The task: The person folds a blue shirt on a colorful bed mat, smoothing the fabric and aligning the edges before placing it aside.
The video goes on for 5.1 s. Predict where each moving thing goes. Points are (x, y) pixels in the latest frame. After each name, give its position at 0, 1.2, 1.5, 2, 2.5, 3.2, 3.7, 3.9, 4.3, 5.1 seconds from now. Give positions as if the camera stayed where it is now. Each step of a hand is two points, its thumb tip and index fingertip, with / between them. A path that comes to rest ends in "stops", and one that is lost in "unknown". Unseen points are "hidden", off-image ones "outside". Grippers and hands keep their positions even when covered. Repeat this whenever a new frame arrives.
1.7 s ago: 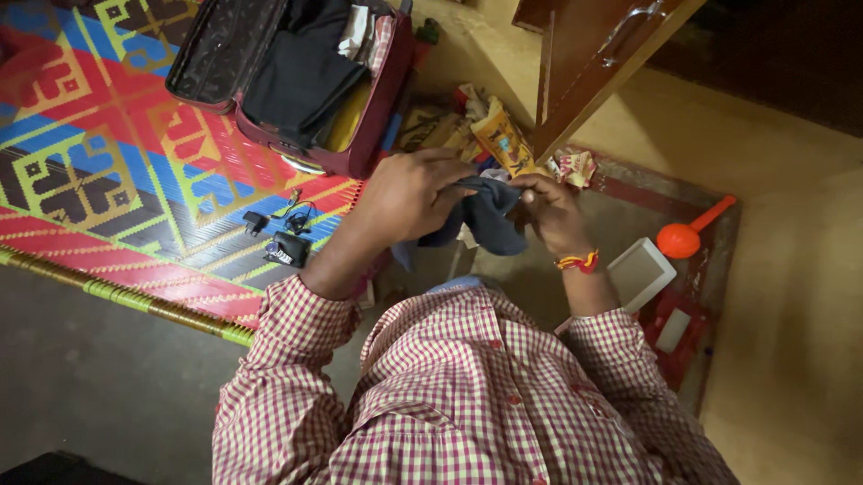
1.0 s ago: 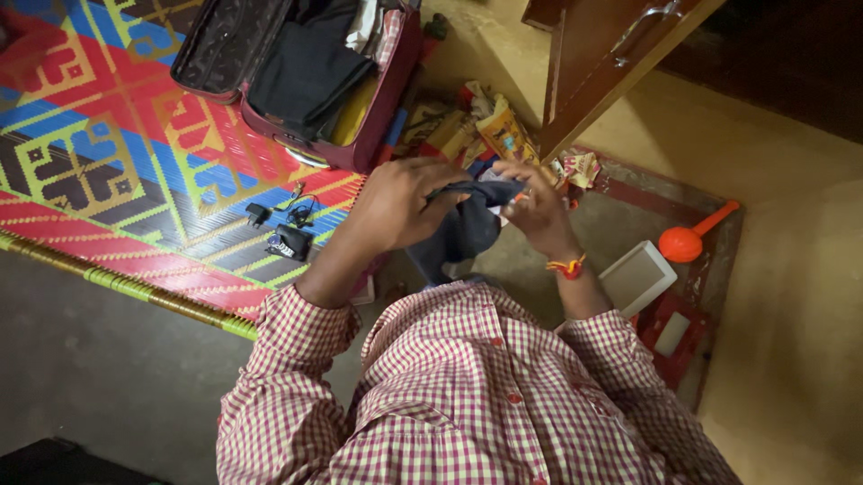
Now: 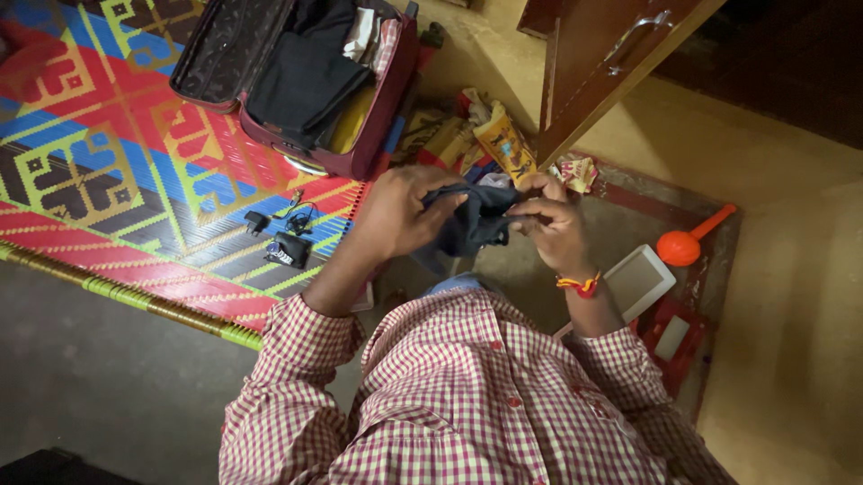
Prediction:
blue shirt with white trim: (472, 218) (477, 225) (480, 226) (495, 220) (507, 217) (524, 203) (500, 199) (494, 204) (480, 188) (497, 366)
left hand: (459, 203)/(459, 184) (465, 215)/(467, 196) (460, 214)/(463, 193) (453, 224)/(464, 198) (447, 235)/(450, 216) (459, 247)/(437, 233) (444, 206)/(438, 174) (427, 197)/(423, 179) (412, 167)/(408, 158) (372, 434)/(417, 422)
right hand: (509, 226)/(509, 214) (519, 209)/(520, 196) (523, 205)/(525, 179) (555, 198)/(560, 180) (574, 188)/(576, 176) (602, 165)/(607, 160) (581, 173)/(595, 144) (575, 174)/(580, 165) (572, 159)/(579, 154) (633, 436)/(633, 417)

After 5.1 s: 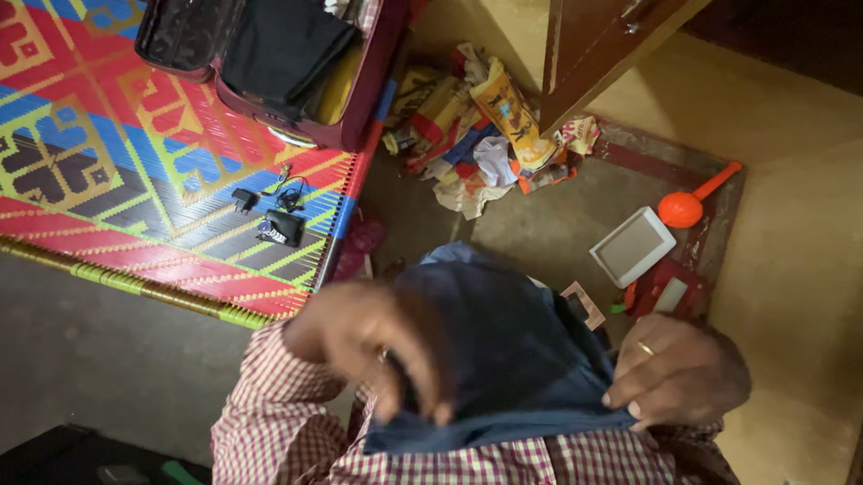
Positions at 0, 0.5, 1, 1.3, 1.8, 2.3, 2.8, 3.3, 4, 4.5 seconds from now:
blue shirt with white trim: (502, 361) (488, 334) (465, 339) (461, 314) (480, 280) (496, 275) (498, 278) (498, 285) (483, 263) (481, 266)
left hand: (374, 440)/(421, 424) (414, 428)/(473, 398) (419, 442)/(411, 413) (436, 310)/(432, 326) (492, 199)/(489, 176) (452, 271)/(457, 250) (436, 314)/(465, 273) (471, 324)/(507, 297) (440, 271)/(451, 260) (435, 247)/(437, 230)
right hand: (644, 427)/(644, 406) (601, 297)/(611, 278) (566, 267)/(553, 255) (531, 384)/(486, 319) (518, 300)/(500, 292) (531, 296)/(522, 302) (532, 322)/(534, 320) (564, 311)/(556, 267) (532, 303)/(529, 280) (541, 274)/(540, 254)

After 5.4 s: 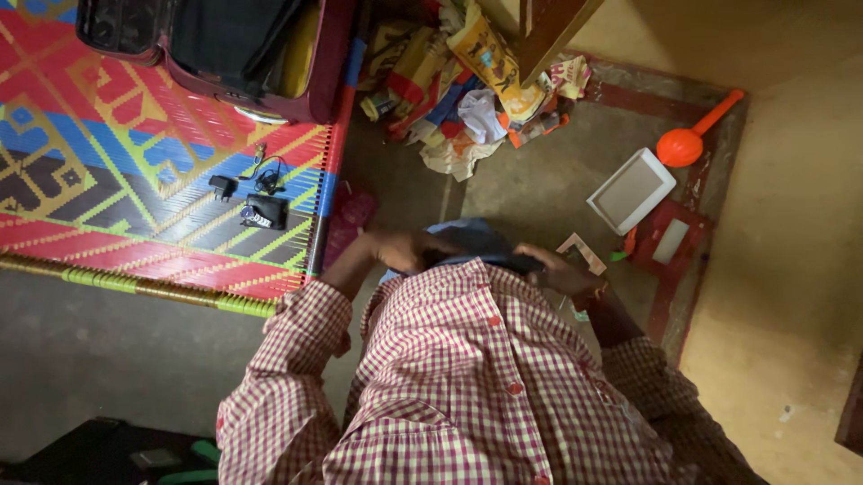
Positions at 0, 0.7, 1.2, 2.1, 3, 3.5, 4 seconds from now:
blue shirt with white trim: (475, 247) (488, 221) (487, 210) (475, 339) (468, 269) (473, 272) (486, 259)
left hand: (430, 278)/(463, 254) (469, 211)/(464, 205) (454, 236)/(461, 217) (425, 297)/(460, 285) (380, 234)/(414, 239) (394, 234)/(400, 200) (484, 271)/(483, 249)
right hand: (528, 280)/(506, 257) (527, 188)/(521, 184) (513, 205)/(518, 184) (599, 355)/(577, 341) (548, 272)/(542, 228) (543, 276)/(528, 271) (571, 243)/(545, 218)

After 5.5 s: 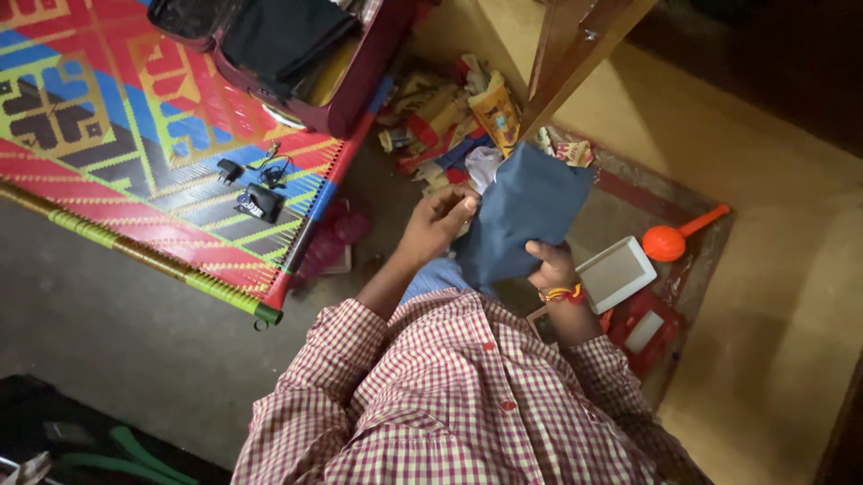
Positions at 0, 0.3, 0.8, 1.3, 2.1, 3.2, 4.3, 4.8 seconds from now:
blue shirt with white trim: (526, 209) (501, 200) (486, 213) (494, 243) (495, 237) (471, 300) (395, 283) (319, 269)
left hand: (476, 200)/(481, 197) (483, 223)/(477, 195) (496, 274)/(500, 260) (480, 246)/(480, 238) (477, 256)/(463, 252) (459, 276)/(481, 288) (403, 306)/(394, 249) (289, 276)/(295, 239)
right hand: (531, 243)/(523, 210) (499, 238)/(496, 210) (518, 224)/(515, 205) (517, 243)/(518, 234) (502, 253)/(515, 250) (483, 310)/(471, 299) (410, 295)/(403, 271) (320, 266)/(333, 258)

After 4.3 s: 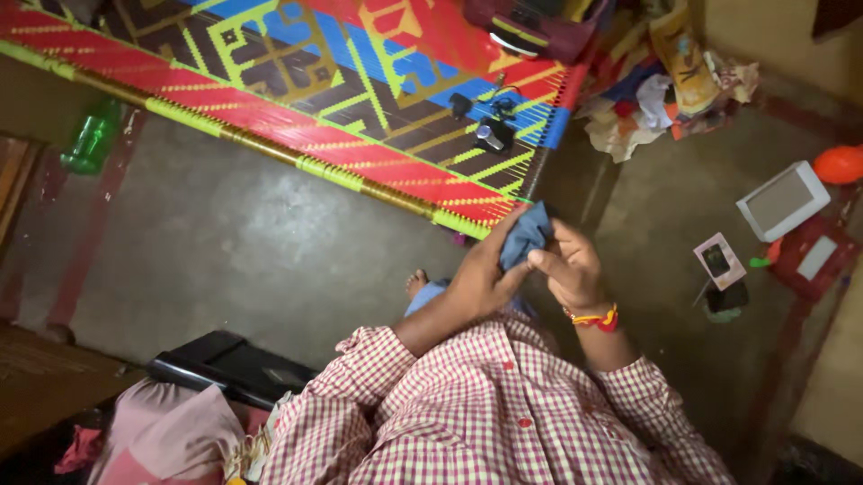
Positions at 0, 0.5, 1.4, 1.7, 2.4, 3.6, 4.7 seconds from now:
blue shirt with white trim: (523, 238) (443, 227) (367, 177) (371, 172) (404, 156) (420, 145) (312, 157)
left hand: (535, 263)/(523, 202) (419, 235)/(423, 198) (326, 188)/(326, 163) (295, 170)/(297, 147) (306, 172)/(289, 146) (399, 237)/(402, 228) (381, 147)/(377, 129)
right hand: (538, 251)/(528, 225) (442, 224)/(452, 215) (452, 144)/(449, 143) (460, 139)/(458, 128) (561, 119)/(550, 102) (506, 108)/(499, 89) (359, 173)/(373, 138)

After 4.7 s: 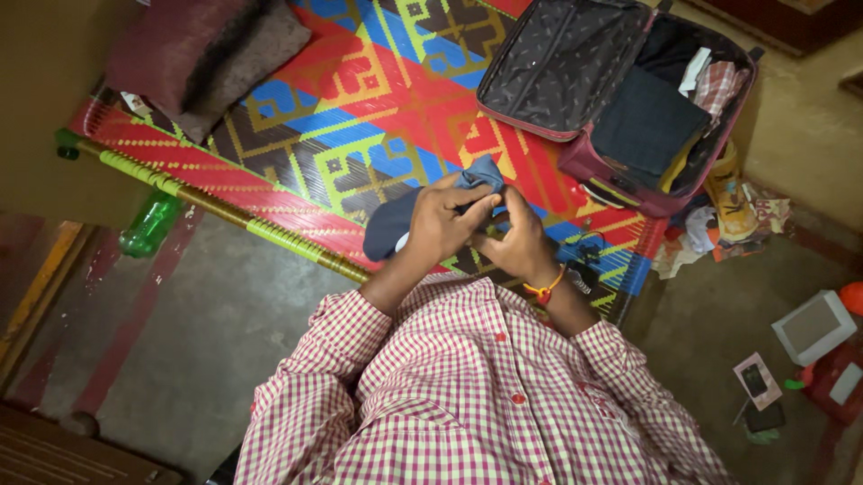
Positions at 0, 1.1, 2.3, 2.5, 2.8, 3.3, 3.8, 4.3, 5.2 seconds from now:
blue shirt with white trim: (431, 209) (467, 141) (430, 160) (422, 168) (429, 181) (426, 173) (445, 154) (458, 155) (450, 160)
left hand: (497, 203)/(493, 188) (347, 152)/(322, 97) (434, 283)/(434, 280) (442, 296)/(439, 297) (455, 305)/(458, 305) (474, 292)/(483, 283) (463, 248)/(472, 243) (446, 231)/(451, 221) (440, 240)/(447, 235)
right hand: (469, 226)/(485, 195) (647, 76)/(642, 70) (546, 162)/(552, 153) (544, 179)/(547, 168) (553, 178)/(552, 171) (551, 173)/(561, 161) (515, 217)/(531, 218) (549, 225)/(551, 225) (548, 223)/(557, 225)

